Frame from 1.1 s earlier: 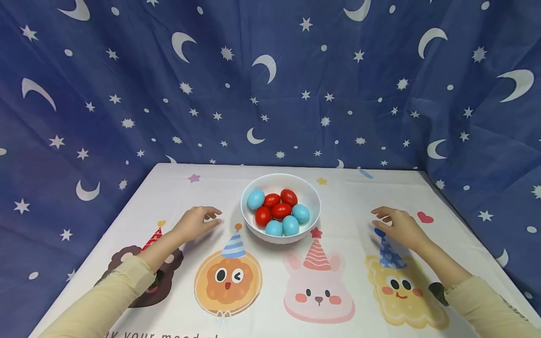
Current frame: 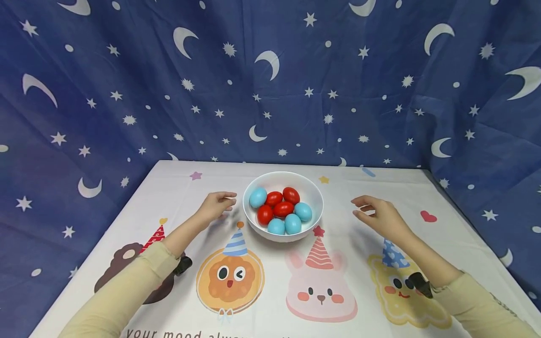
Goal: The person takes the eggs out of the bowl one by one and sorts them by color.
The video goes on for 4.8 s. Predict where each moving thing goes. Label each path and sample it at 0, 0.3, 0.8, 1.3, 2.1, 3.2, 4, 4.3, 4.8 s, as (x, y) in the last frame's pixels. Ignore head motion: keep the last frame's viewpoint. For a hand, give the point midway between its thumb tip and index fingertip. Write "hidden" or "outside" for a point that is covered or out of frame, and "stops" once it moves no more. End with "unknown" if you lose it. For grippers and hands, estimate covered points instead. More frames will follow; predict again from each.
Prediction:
light blue egg: (258, 197) (258, 197) (258, 197) (258, 197) (258, 197) (258, 197) (257, 196) (257, 193) (265, 187)
left hand: (235, 197) (238, 194) (245, 194) stops
right hand: (352, 208) (344, 206) (326, 202) (310, 201) (284, 187) (259, 188) (257, 192) (258, 190) (263, 185)

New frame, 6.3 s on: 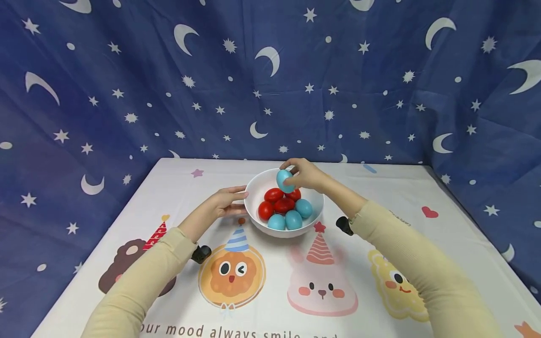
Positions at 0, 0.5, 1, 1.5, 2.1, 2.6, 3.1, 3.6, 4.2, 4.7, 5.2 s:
light blue egg: (286, 181) (298, 177) (317, 178) (331, 178) (333, 185) (331, 197) stops
right hand: (281, 178) (295, 173) (314, 172) (327, 173) (328, 180) (327, 192) (326, 194) (327, 194) (326, 192) (329, 188) (329, 179)

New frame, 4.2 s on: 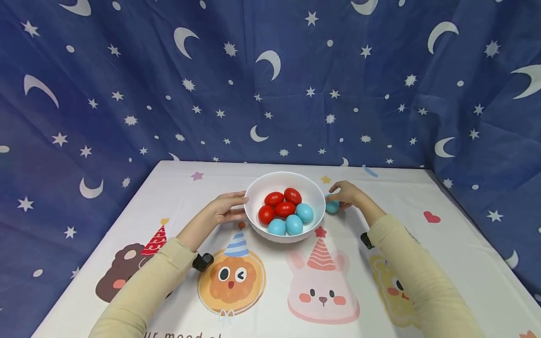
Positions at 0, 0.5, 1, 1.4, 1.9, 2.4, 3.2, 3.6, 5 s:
light blue egg: (304, 213) (304, 213) (304, 213) (304, 213) (304, 213) (304, 213) (305, 214) (305, 215) (303, 202)
right hand: (327, 196) (330, 192) (330, 183) (324, 180) (312, 187) (301, 197) (297, 207) (296, 209) (296, 199)

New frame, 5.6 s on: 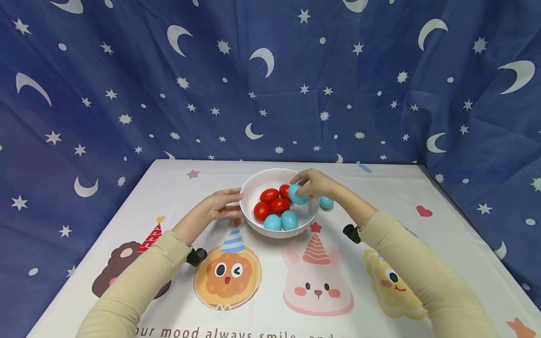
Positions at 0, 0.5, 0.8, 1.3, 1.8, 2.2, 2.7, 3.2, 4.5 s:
light blue egg: (298, 194) (307, 191) (314, 190) (327, 191) (339, 195) (346, 193) (349, 193) (344, 196) (342, 201)
right hand: (293, 190) (303, 185) (310, 185) (323, 186) (336, 189) (342, 187) (345, 188) (340, 191) (337, 196)

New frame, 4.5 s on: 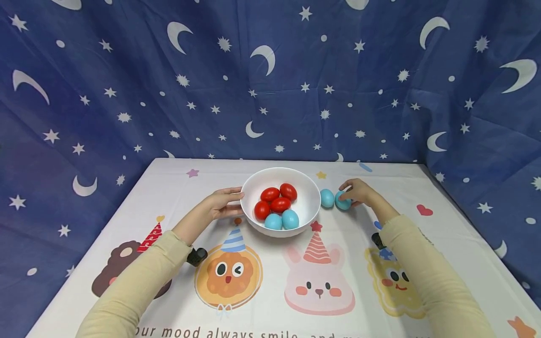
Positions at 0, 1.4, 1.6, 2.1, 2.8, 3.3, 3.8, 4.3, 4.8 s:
right hand: (338, 195) (334, 190) (334, 189) (322, 189) (298, 197) (290, 206) (287, 208) (285, 214) (283, 216)

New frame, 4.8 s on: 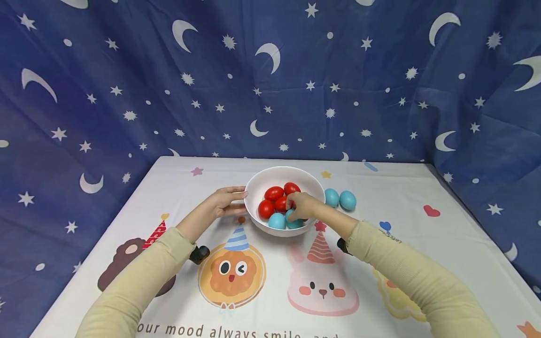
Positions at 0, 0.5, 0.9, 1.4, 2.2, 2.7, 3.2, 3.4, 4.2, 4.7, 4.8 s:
light blue egg: (295, 219) (296, 216) (297, 211) (297, 205) (312, 198) (322, 196) (338, 191) (344, 190) (365, 187) (370, 194) (370, 196)
right hand: (287, 215) (291, 211) (292, 207) (290, 201) (306, 194) (318, 189) (333, 186) (339, 185) (360, 181) (364, 189) (363, 191)

